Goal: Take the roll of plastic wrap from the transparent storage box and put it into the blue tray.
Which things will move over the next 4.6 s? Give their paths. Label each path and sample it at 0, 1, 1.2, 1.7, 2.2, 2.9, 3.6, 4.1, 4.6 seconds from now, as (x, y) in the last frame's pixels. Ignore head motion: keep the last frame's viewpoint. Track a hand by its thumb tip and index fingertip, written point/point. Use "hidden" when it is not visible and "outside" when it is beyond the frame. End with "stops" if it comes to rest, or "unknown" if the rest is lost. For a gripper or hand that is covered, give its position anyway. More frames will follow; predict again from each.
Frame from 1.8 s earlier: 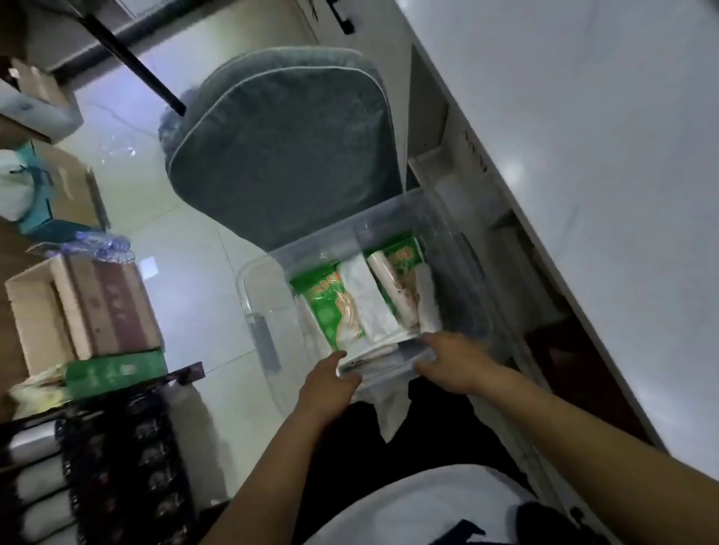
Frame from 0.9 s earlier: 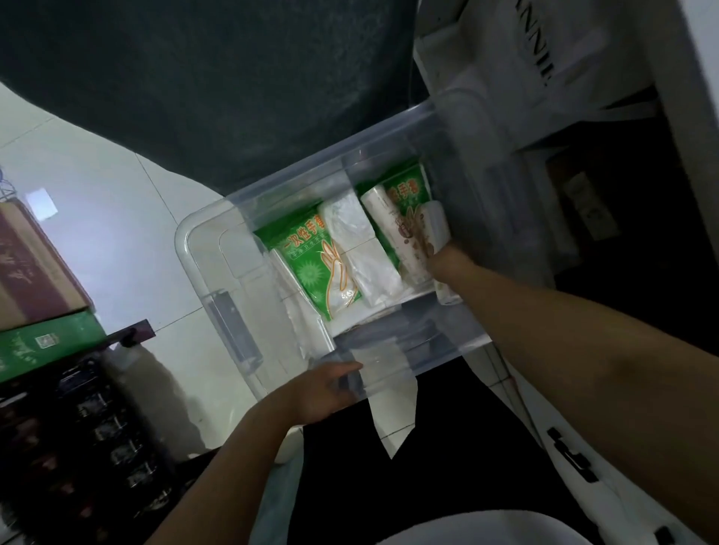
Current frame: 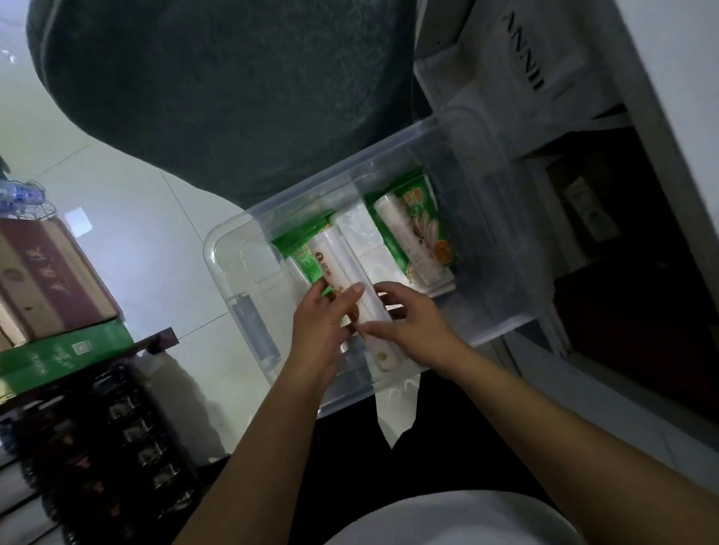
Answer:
large plastic wrap roll: (355, 298) (297, 312) (270, 318) (402, 532) outside outside hidden outside outside
small plastic wrap roll: (409, 239) (421, 247) (441, 264) (573, 484) outside outside outside outside outside
left hand: (361, 287)/(353, 274) (308, 299)/(295, 283) (295, 292)/(278, 269) (435, 425)/(412, 382) outside outside outside outside outside
right hand: (363, 324)/(368, 293) (409, 267)/(423, 251) (426, 299)/(439, 274) (533, 513)/(591, 491) outside outside outside outside outside

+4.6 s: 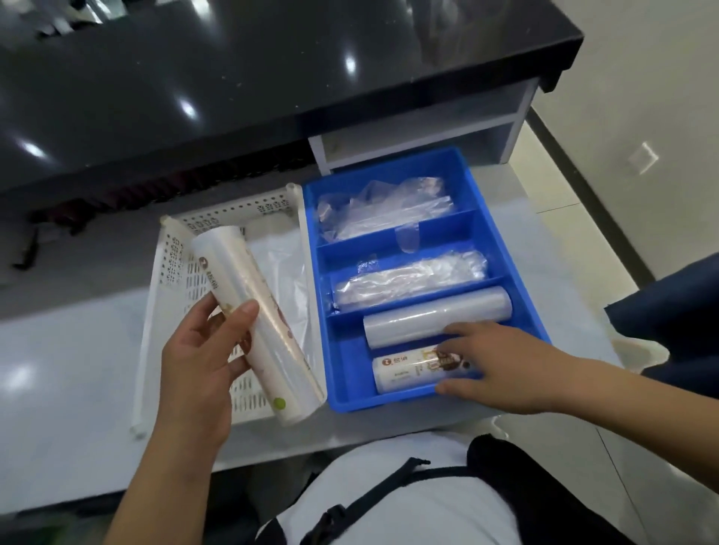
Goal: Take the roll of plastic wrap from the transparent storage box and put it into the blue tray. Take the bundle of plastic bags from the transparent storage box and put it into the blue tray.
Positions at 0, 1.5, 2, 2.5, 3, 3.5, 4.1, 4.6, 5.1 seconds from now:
large plastic wrap roll: (259, 325) (455, 331) (448, 338) stops
small plastic wrap roll: (427, 366) (461, 358) stops
left hand: (251, 310)/(245, 293) (436, 359)/(426, 289) (282, 531)/(226, 453) outside outside outside outside outside outside
right hand: (433, 386)/(430, 357) (509, 372)/(510, 318) (332, 504)/(317, 434) outside outside outside outside outside outside

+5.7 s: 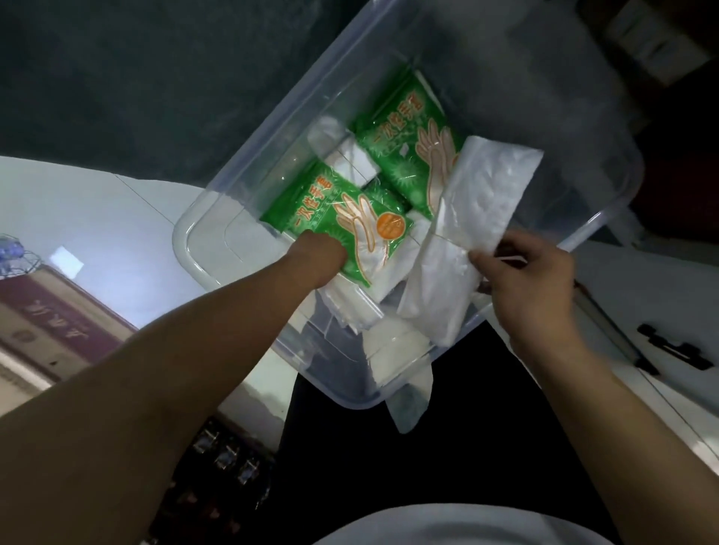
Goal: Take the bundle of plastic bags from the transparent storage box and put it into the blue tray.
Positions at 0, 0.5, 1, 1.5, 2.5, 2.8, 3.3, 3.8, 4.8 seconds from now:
white plastic bag bundle: (466, 239) (512, 235) (590, 188) outside outside hidden outside hidden hidden
clear plastic bag bundle: (340, 292) (341, 279) (343, 211) (495, 290) outside outside outside hidden hidden
left hand: (327, 262)/(335, 264) (312, 256)/(320, 261) (344, 281)/(343, 250) unknown
right hand: (470, 250)/(473, 239) (518, 239)/(526, 227) (601, 189)/(624, 173) outside/(699, 472) outside unknown

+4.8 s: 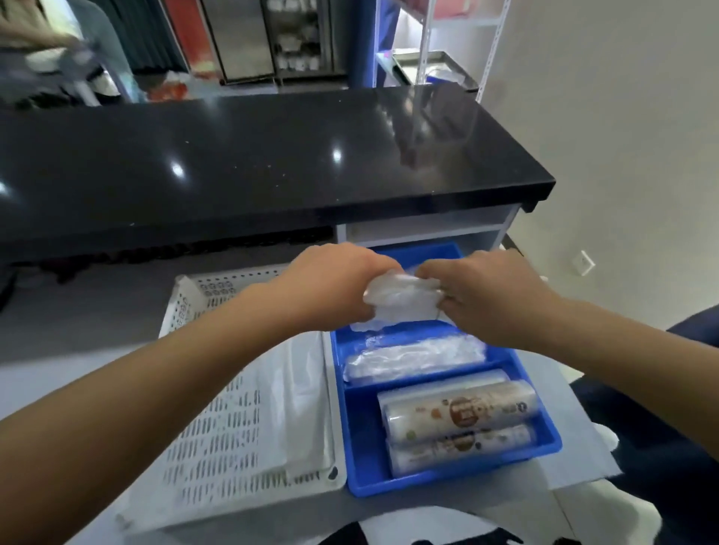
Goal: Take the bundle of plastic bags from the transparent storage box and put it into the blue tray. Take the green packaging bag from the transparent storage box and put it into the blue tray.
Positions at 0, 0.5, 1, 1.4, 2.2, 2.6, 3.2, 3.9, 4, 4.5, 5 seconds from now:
white plastic bag bundle: (402, 303) (400, 319) (413, 332) (416, 326) (417, 328) (417, 328) hidden hidden hidden hidden hidden
clear plastic bag bundle: (400, 291) (394, 313) (412, 326) (414, 314) (414, 317) (414, 317) hidden hidden hidden hidden hidden
left hand: (378, 311)/(405, 284) (365, 320)/(384, 310) (360, 340)/(376, 336) (364, 324)/(374, 299) (405, 435)/(361, 380) outside/(283, 509) outside unknown
right hand: (436, 292)/(411, 273) (422, 316)/(402, 304) (454, 321)/(436, 316) (462, 316)/(443, 296) (445, 395)/(428, 351) (383, 514)/(355, 446) outside outside outside outside outside

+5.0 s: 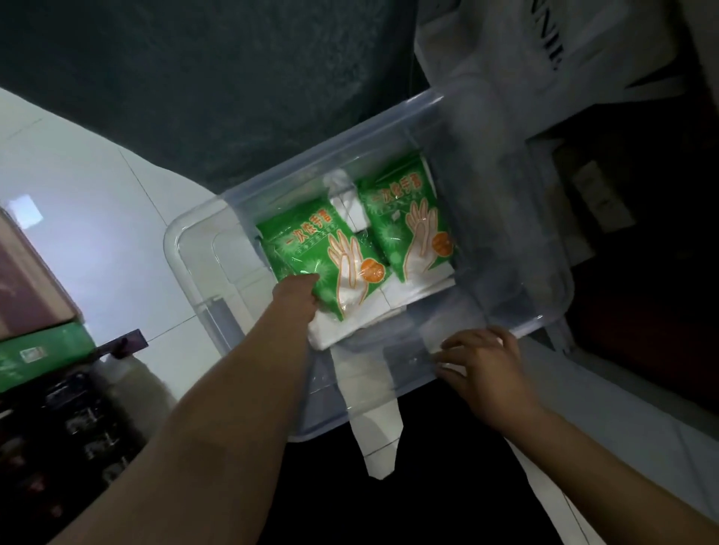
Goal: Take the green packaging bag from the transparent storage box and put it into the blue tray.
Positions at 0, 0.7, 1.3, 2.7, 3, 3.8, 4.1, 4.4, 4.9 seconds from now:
green disposable glove pack: (324, 258) (439, 264) outside outside stops
green disposable glove pack with white sticker: (408, 220) (408, 220) (408, 220) (408, 220) (414, 216) (445, 259) (632, 384) outside outside
left hand: (321, 277)/(312, 280) (390, 359)/(386, 287) outside (362, 288)/(345, 277) (392, 255)/(388, 248) (416, 282)/(403, 255) (529, 444)/(497, 344) outside/(503, 530) outside
right hand: (436, 374)/(438, 369) (556, 290)/(531, 224) outside (469, 369)/(476, 330) (479, 368)/(492, 344) (502, 342)/(502, 308) (703, 404)/outside outside outside

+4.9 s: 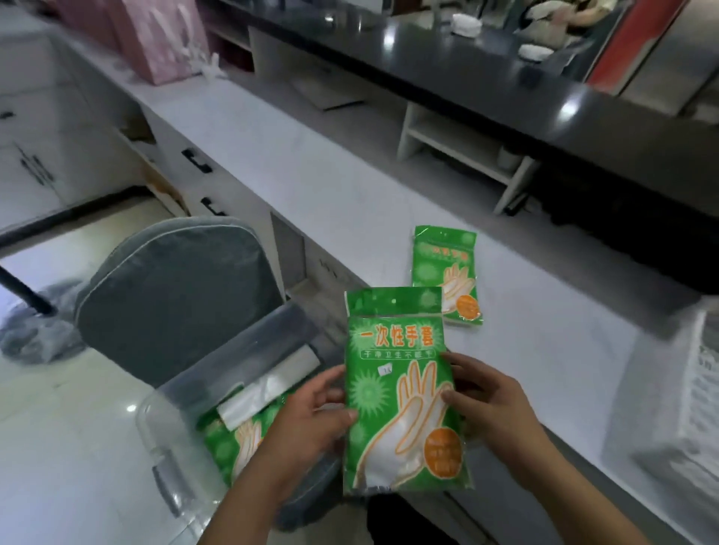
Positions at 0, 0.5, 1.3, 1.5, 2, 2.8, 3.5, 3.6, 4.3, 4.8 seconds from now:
green disposable glove pack: (446, 273) (446, 273) hidden hidden hidden hidden hidden hidden outside outside
green disposable glove pack with white sticker: (402, 391) (455, 294) (456, 269) (460, 275) (513, 318) outside outside outside outside outside
left hand: (355, 419)/(356, 371) (419, 300)/(420, 275) (435, 272)/(427, 261) (438, 281)/(431, 264) (467, 330)/(469, 298) outside outside outside outside outside
right hand: (445, 397)/(440, 360) (482, 309)/(480, 281) (473, 291)/(471, 267) (476, 302)/(475, 277) (543, 352)/(526, 343) outside unknown

